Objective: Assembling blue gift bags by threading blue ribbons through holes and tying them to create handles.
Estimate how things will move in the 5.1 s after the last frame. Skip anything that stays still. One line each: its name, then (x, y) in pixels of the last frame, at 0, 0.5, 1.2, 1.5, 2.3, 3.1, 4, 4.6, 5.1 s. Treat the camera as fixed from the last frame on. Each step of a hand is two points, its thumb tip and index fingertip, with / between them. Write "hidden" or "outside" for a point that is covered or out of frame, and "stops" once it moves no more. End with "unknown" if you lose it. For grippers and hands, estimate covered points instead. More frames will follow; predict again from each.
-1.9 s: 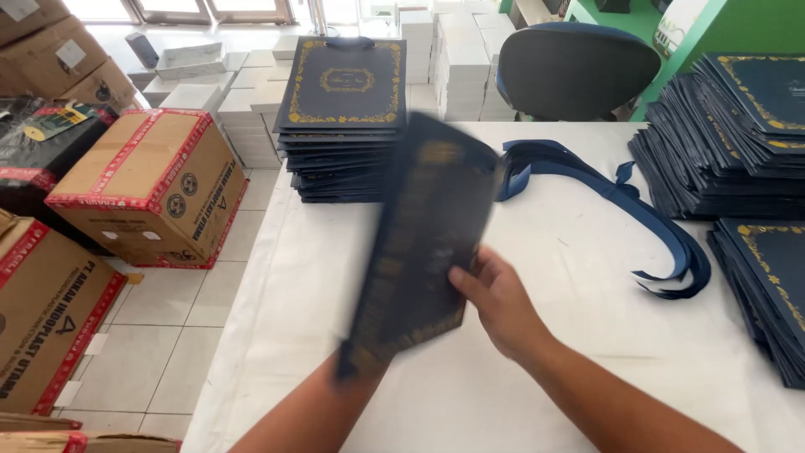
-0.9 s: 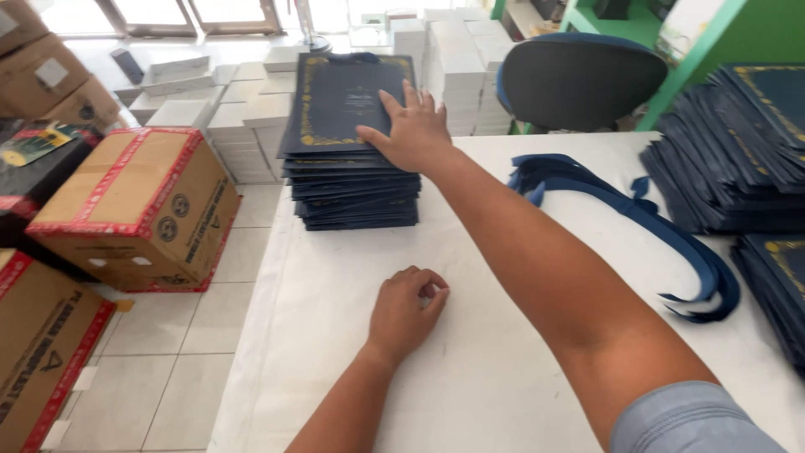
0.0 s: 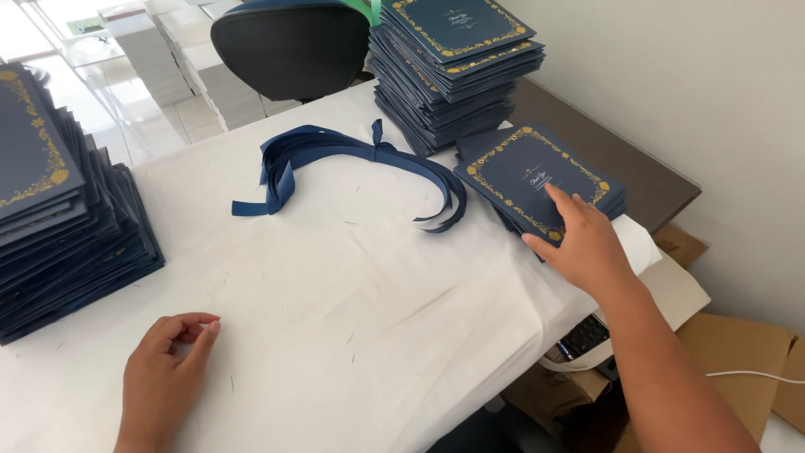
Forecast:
navy gift bag with gold border: (537, 180) (537, 197) (388, 359) (372, 362) stops
single blue satin ribbon: hidden hidden hidden hidden (399, 257) (424, 252) (422, 261) (418, 258) (416, 257)
left hand: (210, 329)/(219, 330) (272, 309)/(278, 304) (369, 407)/(384, 326) (350, 403)/(365, 334) (330, 327)/(327, 338) (322, 313)/(327, 315) (315, 305)/(318, 297) (313, 313)/(322, 307) (310, 307)/(320, 304)
right hand: (528, 237)/(549, 187) (581, 225)/(571, 206) (431, 172)/(460, 152) (482, 163)/(474, 169) (385, 257)/(392, 268) (313, 313)/(310, 287) (323, 299)/(317, 293) (325, 300)/(317, 298) (329, 302)/(324, 297)

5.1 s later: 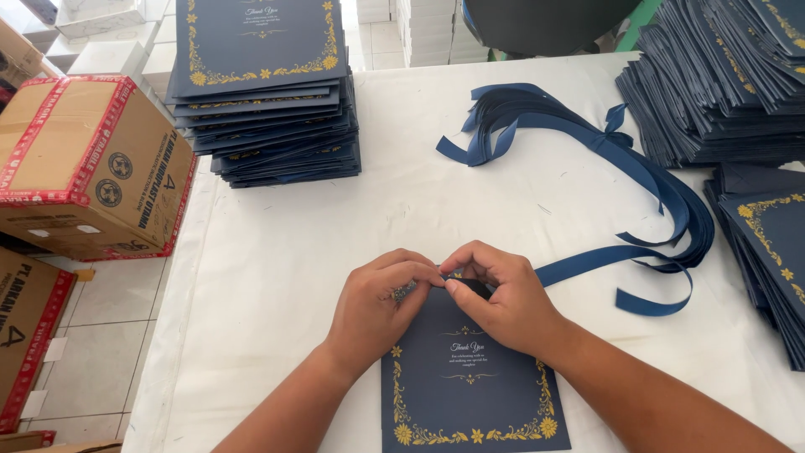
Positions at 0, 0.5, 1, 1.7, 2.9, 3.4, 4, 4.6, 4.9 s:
left hand: (431, 280)/(444, 281) (427, 276)/(436, 265) (431, 275)/(432, 270) (431, 279)/(435, 275) (435, 280)/(437, 274) (430, 282)/(433, 271) (427, 284)/(435, 278) (427, 287)/(438, 282) (425, 291)/(435, 289)
right hand: (450, 280)/(444, 271) (445, 276)/(441, 269) (448, 270)/(439, 270) (444, 279)/(441, 279) (446, 281)/(444, 287) (447, 279)/(443, 287) (446, 280)/(443, 282) (444, 288)/(447, 288) (442, 286)/(435, 289)

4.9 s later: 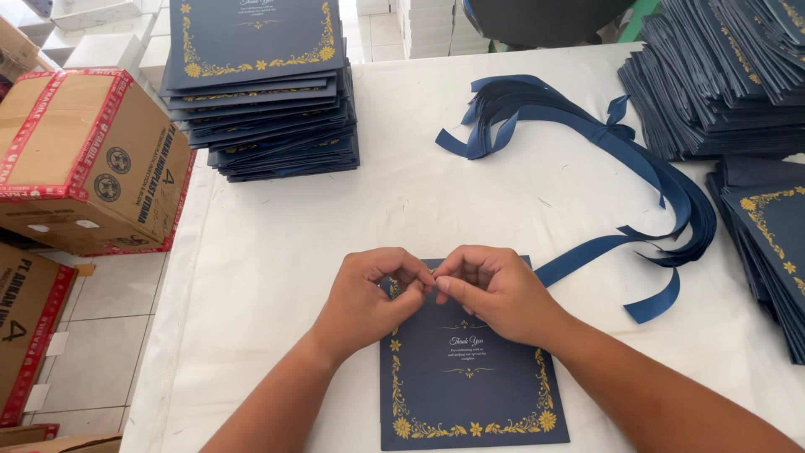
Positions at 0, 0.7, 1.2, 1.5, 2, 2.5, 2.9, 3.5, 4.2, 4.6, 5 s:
navy gift bag with gold border: (468, 351) (468, 351) (468, 351) (468, 351) (468, 351) (467, 352) (462, 357) (451, 365) (452, 368) stops
single blue satin ribbon: (566, 262) (566, 264) (566, 259) (565, 257) (563, 254) (573, 240) (577, 234) (566, 236) (563, 237) stops
left hand: (424, 287)/(433, 285) (426, 283)/(433, 282) (429, 274)/(432, 263) (428, 274)/(431, 266) (429, 275)/(431, 274) (445, 272)/(444, 234) (444, 317)/(433, 261) (416, 296)/(424, 289) (427, 291)/(432, 291) (430, 300)/(434, 295) (431, 304)/(431, 297)
right hand: (441, 282)/(434, 285) (440, 286)/(439, 287) (447, 272)/(440, 259) (445, 270)/(442, 268) (441, 269)/(437, 267) (453, 255)/(453, 253) (466, 251)/(468, 250) (447, 274)/(451, 277) (438, 282)/(447, 285) (435, 288)/(443, 291) (435, 290)/(442, 291)

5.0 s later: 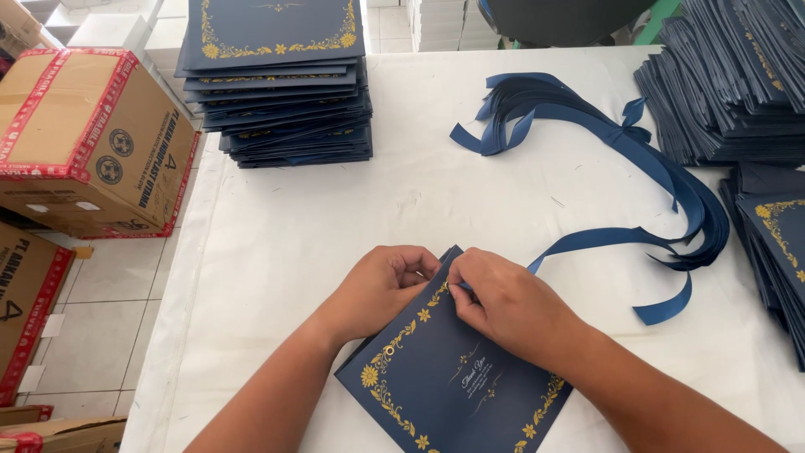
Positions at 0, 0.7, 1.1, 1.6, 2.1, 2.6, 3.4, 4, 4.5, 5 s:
navy gift bag with gold border: (465, 369) (466, 370) (474, 374) (470, 379) (471, 376) (476, 378) (499, 351) (526, 356) stops
single blue satin ribbon: (581, 239) (579, 242) (572, 237) (487, 298) (496, 294) (470, 359) (444, 286) (455, 322) (451, 316) (562, 283)
left hand: (448, 300)/(447, 292) (444, 295)/(446, 291) (448, 296)/(441, 291) (369, 247)/(365, 248) (426, 299)/(423, 315) (467, 292)/(469, 313) (383, 302)/(387, 330) (444, 328)/(442, 322) (460, 331)/(456, 326) (466, 327)/(467, 315)
right hand: (451, 286)/(458, 287) (447, 292)/(453, 289) (455, 322)/(446, 263) (448, 325)/(452, 276) (480, 311)/(471, 274) (493, 390)/(503, 379) (513, 287)/(525, 259) (472, 322)/(483, 330) (454, 336)/(474, 327) (458, 350)/(454, 299)

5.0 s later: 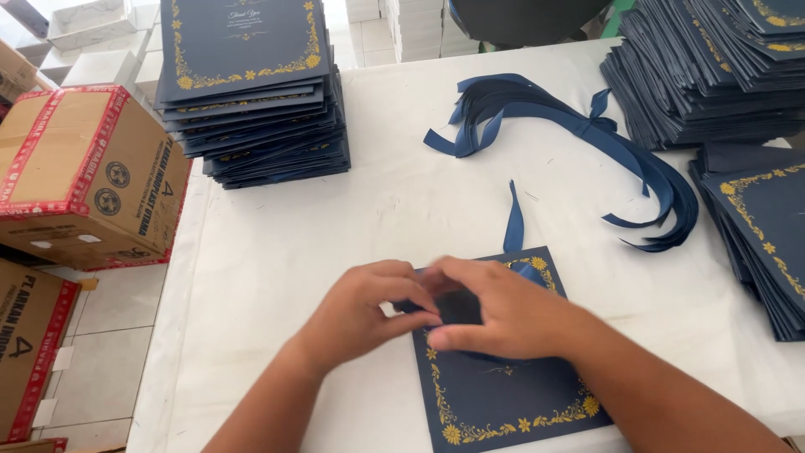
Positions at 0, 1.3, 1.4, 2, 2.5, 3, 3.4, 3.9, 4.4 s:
single blue satin ribbon: (521, 272) (524, 281) (526, 282) (535, 286) (539, 288) (510, 237) (510, 236) (538, 286) (511, 237)
left hand: (437, 322)/(437, 310) (437, 302)/(434, 272) (437, 295)/(434, 281) (425, 273)/(430, 259) (425, 273)/(425, 262) (428, 285)/(427, 269) (434, 279)/(431, 275) (421, 267)/(420, 264) (424, 270)/(421, 268)
right hand: (422, 342)/(424, 296) (445, 284)/(449, 308) (440, 288)/(442, 311) (426, 276)/(425, 278) (431, 271)/(428, 274) (431, 278)/(428, 285) (438, 281)/(438, 277) (438, 274)/(439, 276) (433, 279)/(435, 271)

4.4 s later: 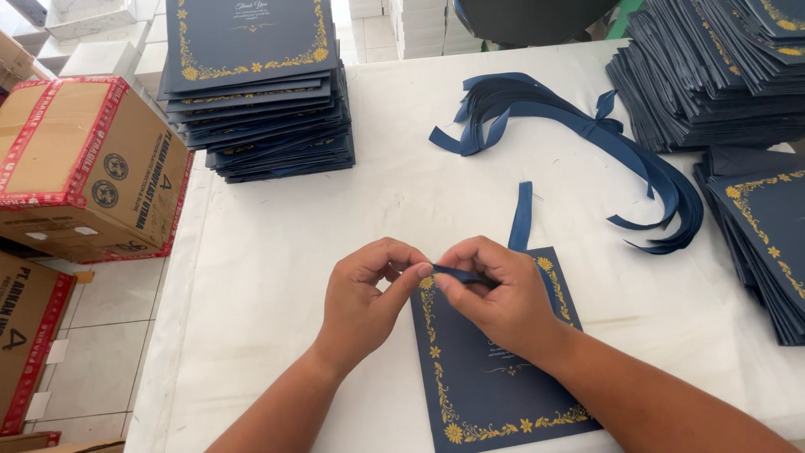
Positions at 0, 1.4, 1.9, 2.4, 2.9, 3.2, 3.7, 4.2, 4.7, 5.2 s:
navy gift bag with gold border: (502, 345) (487, 354) stops
single blue satin ribbon: (519, 237) (532, 283) stops
left hand: (431, 268)/(428, 265) (427, 288)/(423, 288) (423, 287)/(423, 288) (419, 291)/(423, 288) (418, 292)/(423, 289) (419, 293)/(423, 290) (420, 293)/(424, 290) (418, 290)/(424, 288) (417, 292)/(426, 289) (411, 308)/(429, 299)
right hand: (440, 277)/(442, 269) (436, 293)/(444, 294) (436, 295)/(444, 296) (432, 297)/(441, 302) (439, 299)/(441, 300) (440, 299)/(441, 300) (439, 296)/(440, 296) (432, 299)/(439, 298) (432, 298)/(438, 297) (434, 315)/(438, 312)

